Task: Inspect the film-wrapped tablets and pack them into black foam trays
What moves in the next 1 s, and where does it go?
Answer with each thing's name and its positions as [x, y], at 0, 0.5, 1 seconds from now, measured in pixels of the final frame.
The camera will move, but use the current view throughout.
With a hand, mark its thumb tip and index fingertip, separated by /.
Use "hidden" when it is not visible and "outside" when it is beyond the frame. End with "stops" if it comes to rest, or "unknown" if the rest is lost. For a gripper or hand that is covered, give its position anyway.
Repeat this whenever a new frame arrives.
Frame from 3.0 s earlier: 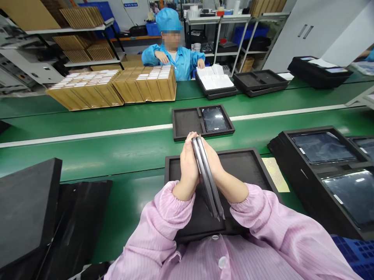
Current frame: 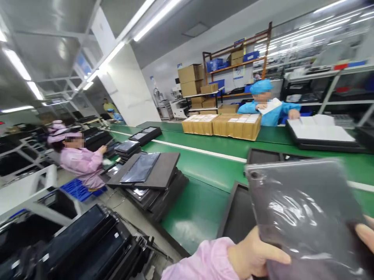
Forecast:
stack of film-wrapped gray tablets: [307, 229] [282, 233] [297, 250]
left hand: [293, 253]/[298, 237] [273, 256]/[274, 234] [279, 267]/[283, 244]

